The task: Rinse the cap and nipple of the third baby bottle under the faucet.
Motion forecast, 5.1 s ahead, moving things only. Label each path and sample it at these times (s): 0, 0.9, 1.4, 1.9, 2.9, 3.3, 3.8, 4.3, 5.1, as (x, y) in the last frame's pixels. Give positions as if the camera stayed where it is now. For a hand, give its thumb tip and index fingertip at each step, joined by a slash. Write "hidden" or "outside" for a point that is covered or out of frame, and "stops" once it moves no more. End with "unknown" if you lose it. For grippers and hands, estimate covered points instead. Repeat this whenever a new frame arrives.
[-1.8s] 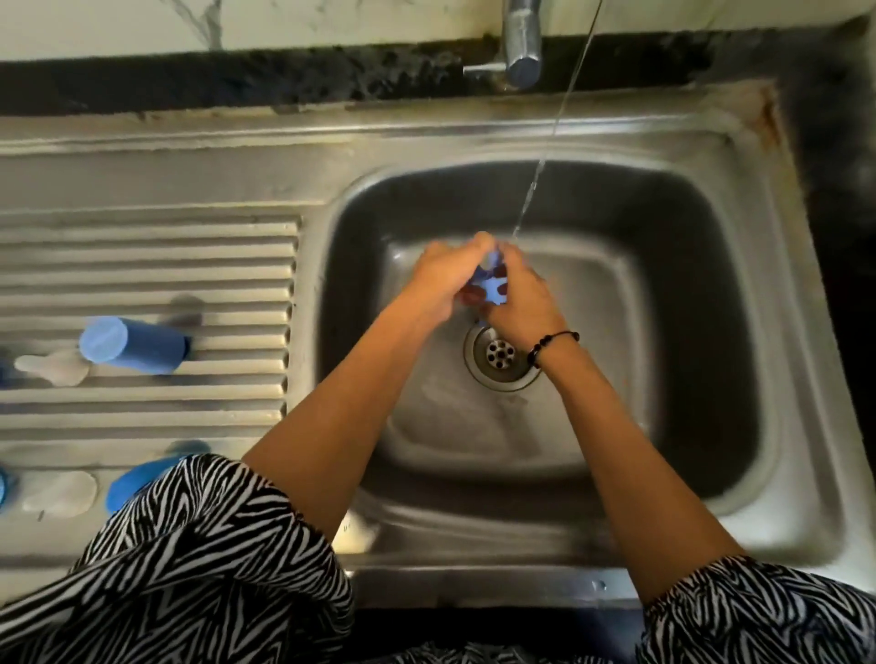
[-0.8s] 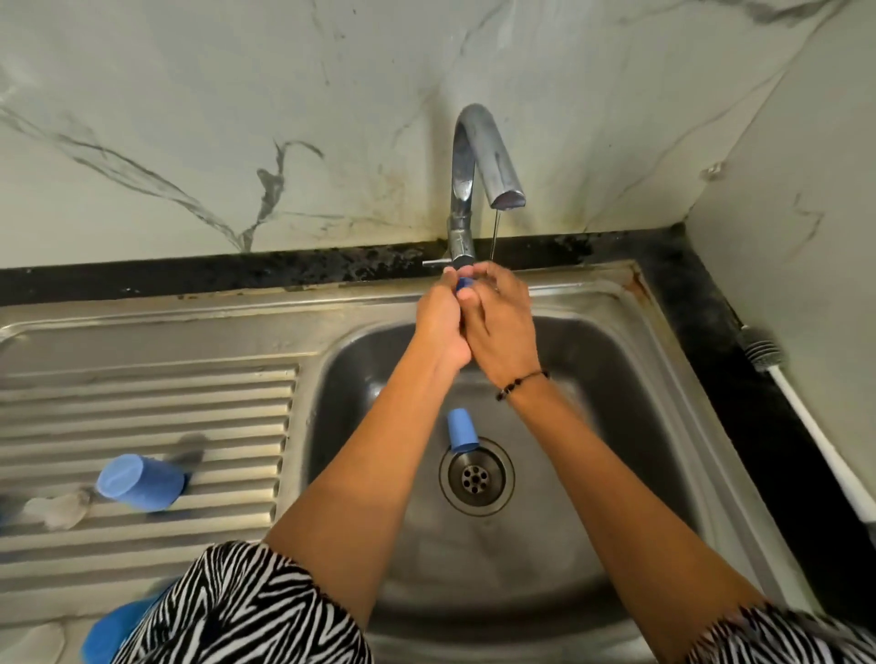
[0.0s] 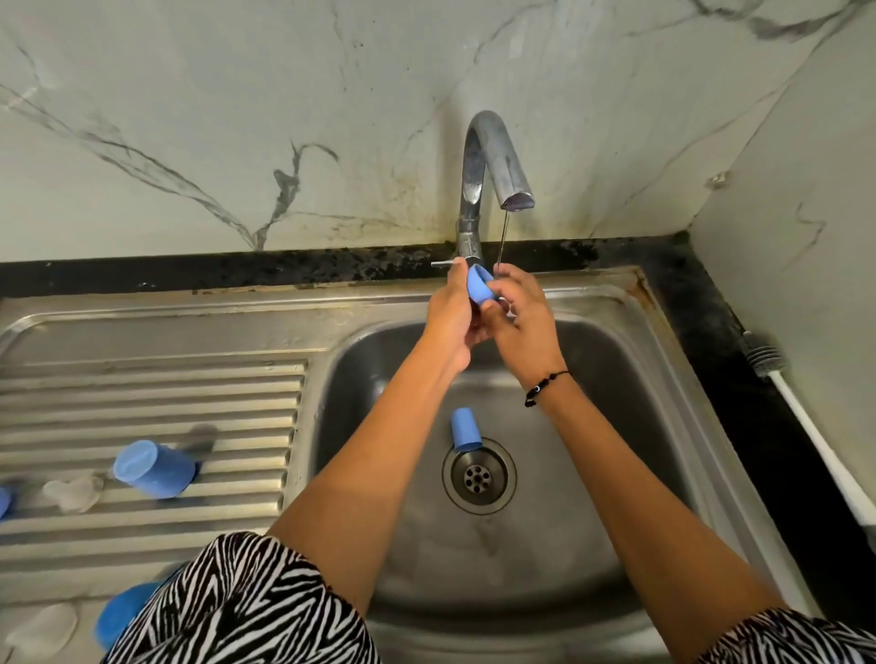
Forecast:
periwinkle bottle collar ring: (480, 285) (481, 275) (476, 304) (487, 304) (494, 308) (481, 307) (485, 299) (478, 335) (288, 448)
left hand: (465, 263)/(493, 278) (467, 249)/(492, 271) (471, 302)/(488, 310) (469, 276)/(484, 273) (448, 330)/(453, 295) (441, 340)/(457, 332) (460, 345)/(471, 329) (467, 358)/(466, 314) (225, 490)/(244, 441)
right hand: (489, 305)/(479, 292) (482, 304)/(483, 288) (483, 306)/(479, 313) (496, 298)/(481, 303) (495, 300)/(476, 305) (492, 297)/(469, 301) (474, 306)/(487, 303) (473, 328)/(477, 293) (283, 452)/(301, 435)

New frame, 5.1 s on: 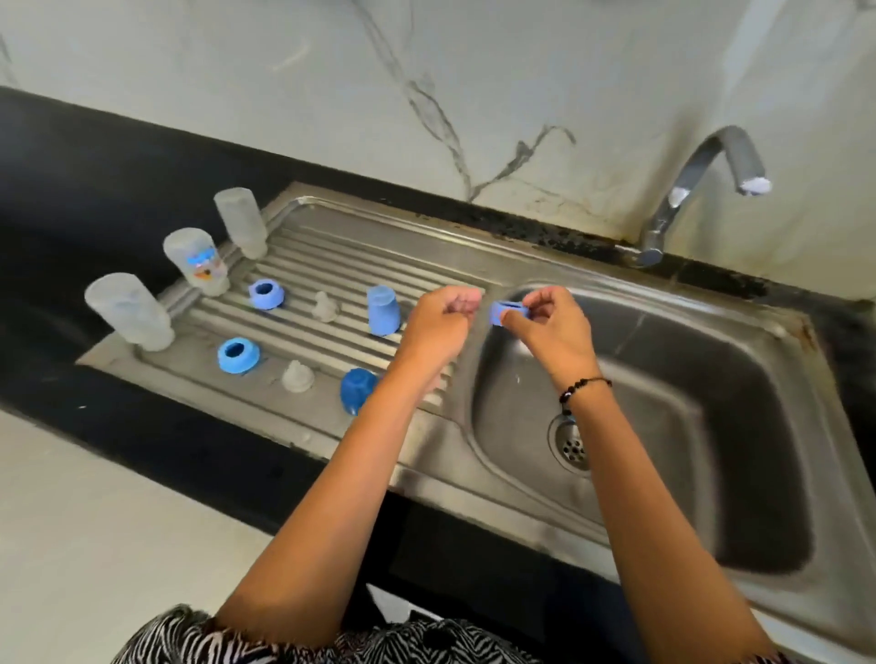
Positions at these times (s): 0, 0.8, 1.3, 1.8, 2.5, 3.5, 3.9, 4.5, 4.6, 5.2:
periwinkle bottle collar ring: (508, 314) (299, 257) (301, 263) stops
left hand: (460, 322)/(481, 297) (251, 246)/(269, 248) (326, 247)/(348, 226) (551, 385)/(572, 374) (572, 427)/(585, 433) (662, 285)/(685, 270) (692, 244)/(691, 270) (673, 247)/(681, 264) (666, 242)/(676, 263) (655, 258)/(674, 260)
right hand: (502, 316)/(521, 308) (295, 248)/(308, 247) (354, 248)/(359, 236) (613, 396)/(603, 396) (573, 449)/(579, 452) (672, 259)/(679, 259) (697, 232)/(701, 251) (677, 230)/(687, 244) (665, 232)/(676, 239) (648, 239)/(665, 243)

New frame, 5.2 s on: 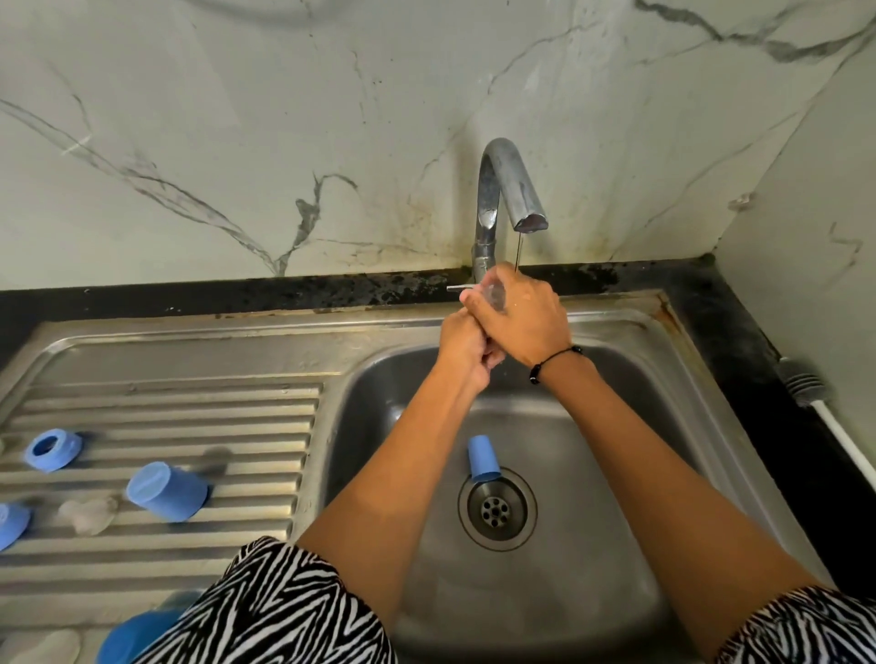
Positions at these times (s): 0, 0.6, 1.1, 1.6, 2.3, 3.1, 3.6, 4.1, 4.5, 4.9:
clear bottle nipple: (494, 294) (516, 301) (509, 312) (503, 319) (495, 361) (215, 435) (119, 426) (125, 433) (131, 438) (131, 438)
left hand: (483, 297)/(499, 300) (487, 345)/(503, 344) (489, 329)/(499, 323) (481, 331)/(489, 321) (468, 381)/(487, 358) (174, 460)/(197, 432) (24, 469)/(38, 451) (40, 457)/(60, 437) (275, 473)/(301, 448) (468, 513)/(487, 488)
right hand: (458, 289)/(484, 282) (497, 303)/(511, 291) (501, 320)/(495, 299) (492, 329)/(489, 298) (481, 373)/(484, 352) (221, 438)/(221, 418) (122, 428)/(131, 405) (124, 408)/(120, 390) (338, 457)/(325, 451) (530, 486)/(507, 481)

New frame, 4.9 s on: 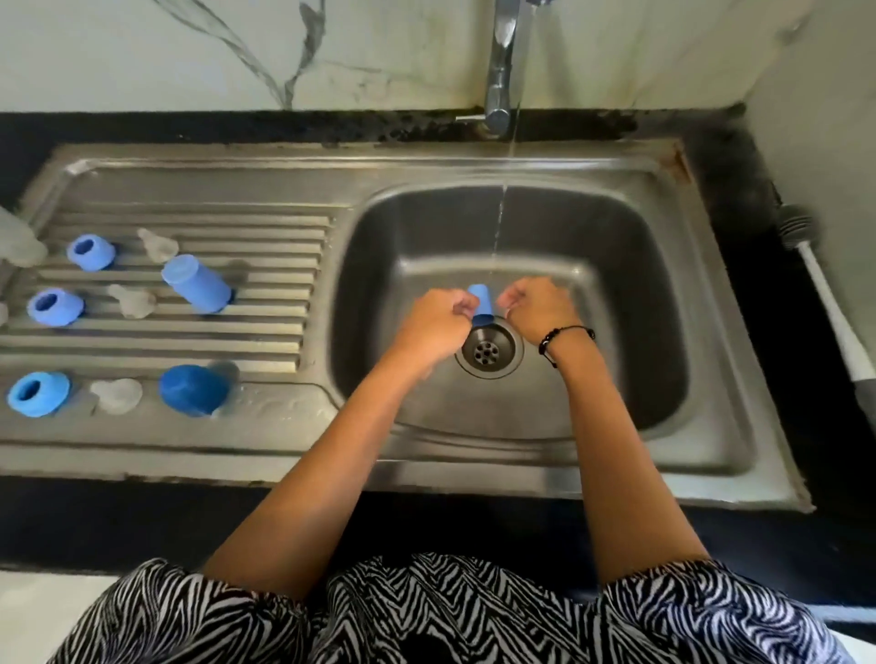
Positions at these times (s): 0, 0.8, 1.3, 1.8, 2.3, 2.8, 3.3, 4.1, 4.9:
periwinkle bottle cap: (480, 304) (485, 266) (507, 139) (498, 129) (536, 139) (514, 137) (501, 113) (507, 170) (499, 158)
left hand: (459, 318)/(478, 304) (462, 273)/(482, 266) (472, 134)/(492, 157) (478, 142)/(507, 149) (535, 106)/(533, 77) (500, 130)/(503, 137) (467, 106)/(495, 123) (483, 198)/(493, 195) (481, 210)/(489, 208)
right hand: (517, 308)/(497, 305) (475, 274)/(472, 269) (485, 108)/(498, 150) (484, 126)/(507, 116) (541, 98)/(514, 141) (499, 112)/(516, 115) (481, 84)/(500, 114) (498, 159)/(520, 129) (491, 169)/(505, 138)

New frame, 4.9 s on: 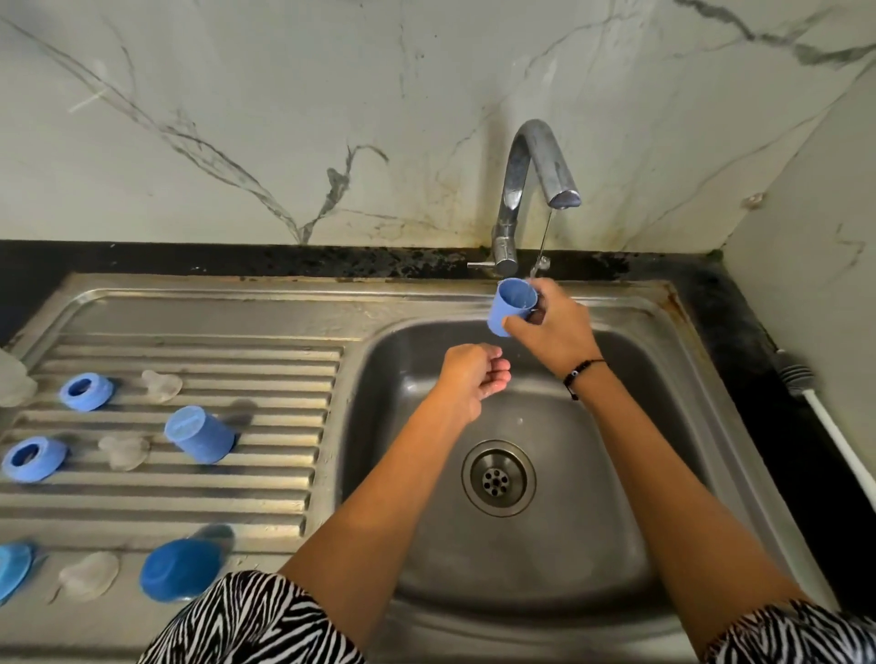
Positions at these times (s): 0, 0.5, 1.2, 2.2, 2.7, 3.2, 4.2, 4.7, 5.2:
periwinkle bottle cap: (512, 307) (529, 287) (522, 277) (386, 363) (227, 355) (231, 367) stops
chrome faucet handle: (485, 264) (485, 264) (485, 264) (485, 264) (485, 264) (485, 264) (485, 264) (484, 264) (505, 259)
left hand: (496, 354)/(505, 355) (506, 354)/(519, 354) (504, 367)/(515, 367) (349, 389)/(356, 364) (158, 353)/(176, 339) (163, 361)/(167, 355) (498, 342)/(514, 332) (502, 316)/(520, 308) (507, 319)/(524, 314)
right hand: (508, 320)/(518, 291) (541, 277)/(511, 303) (507, 289)/(536, 258) (387, 387)/(368, 327) (231, 375)/(227, 340) (236, 386)/(225, 337) (557, 346)/(549, 328) (512, 283)/(478, 255) (503, 275)/(496, 244)

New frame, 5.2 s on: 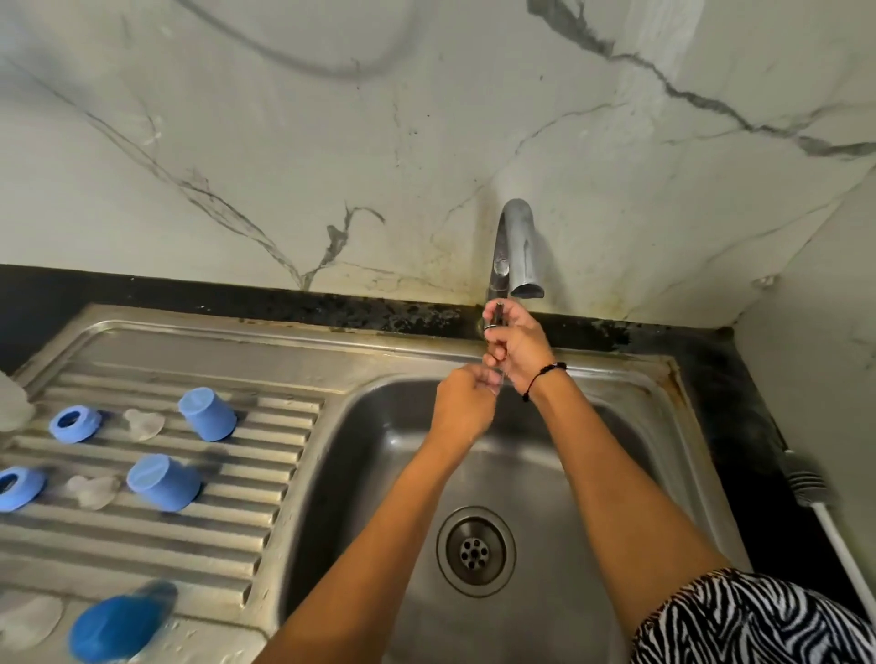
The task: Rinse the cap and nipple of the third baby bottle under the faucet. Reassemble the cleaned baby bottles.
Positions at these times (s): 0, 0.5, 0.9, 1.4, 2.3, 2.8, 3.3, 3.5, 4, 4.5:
left hand: (483, 391)/(502, 387) (392, 494)/(422, 457) outside/(82, 622) outside outside outside outside outside outside outside
right hand: (487, 342)/(481, 311) (438, 487)/(418, 446) (164, 646)/(113, 621) outside outside outside outside outside outside outside

